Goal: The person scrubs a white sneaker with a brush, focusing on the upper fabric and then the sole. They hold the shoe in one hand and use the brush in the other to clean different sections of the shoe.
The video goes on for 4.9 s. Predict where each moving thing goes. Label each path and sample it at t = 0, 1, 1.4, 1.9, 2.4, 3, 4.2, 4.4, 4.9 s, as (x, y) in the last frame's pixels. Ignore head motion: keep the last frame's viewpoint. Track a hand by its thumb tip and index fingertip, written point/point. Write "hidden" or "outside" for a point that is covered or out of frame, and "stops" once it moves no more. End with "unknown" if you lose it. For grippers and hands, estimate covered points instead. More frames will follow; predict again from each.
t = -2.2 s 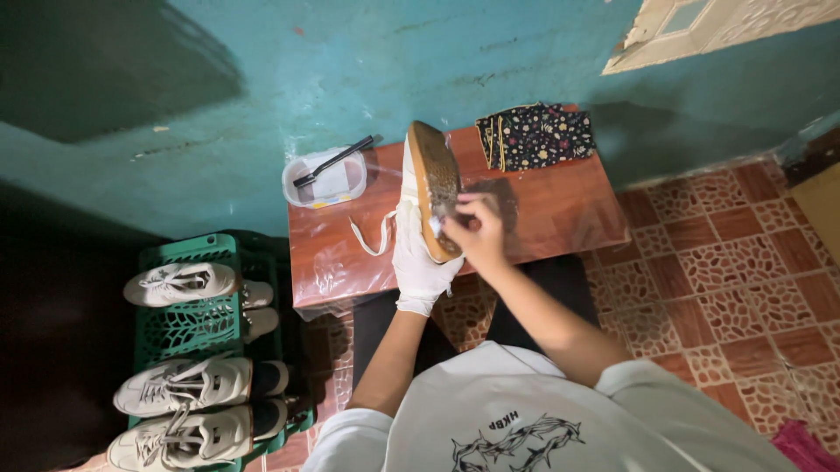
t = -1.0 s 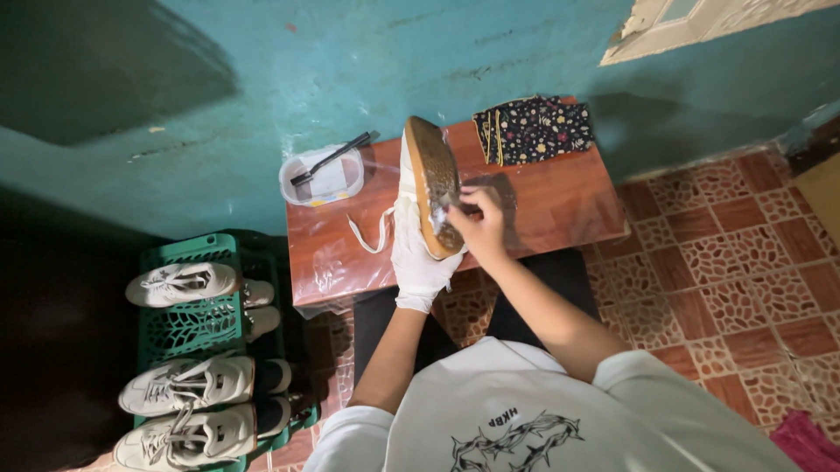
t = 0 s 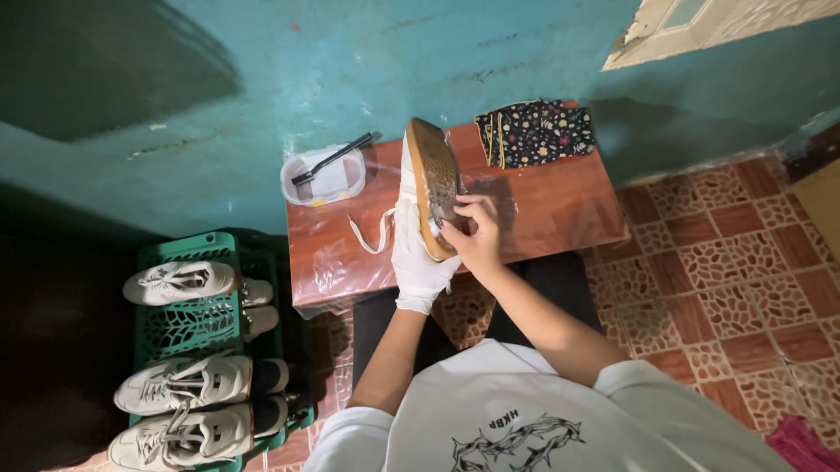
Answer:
small white scrubbing pad: (434, 227) (442, 210) (439, 207) (435, 217) stops
right hand: (439, 221)/(453, 213) (449, 202)/(459, 196) (446, 198)/(458, 192) (441, 207)/(454, 201) (447, 207)/(460, 203) (450, 202)/(463, 197) (449, 200)/(462, 193) (439, 206)/(453, 199) (449, 205)/(460, 199)

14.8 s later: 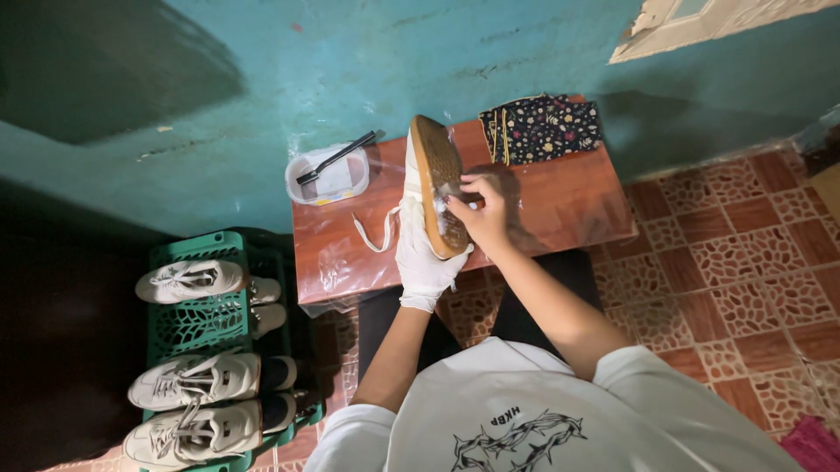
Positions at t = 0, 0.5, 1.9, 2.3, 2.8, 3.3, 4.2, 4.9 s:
small white scrubbing pad: (440, 205) (435, 212) (443, 229) (443, 224) (439, 226) (440, 226) (441, 233) (446, 224)
right hand: (444, 198)/(460, 191) (440, 206)/(455, 198) (447, 223)/(462, 216) (448, 213)/(462, 208) (444, 220)/(460, 213) (446, 217)/(461, 210) (446, 227)/(462, 219) (452, 217)/(465, 211)

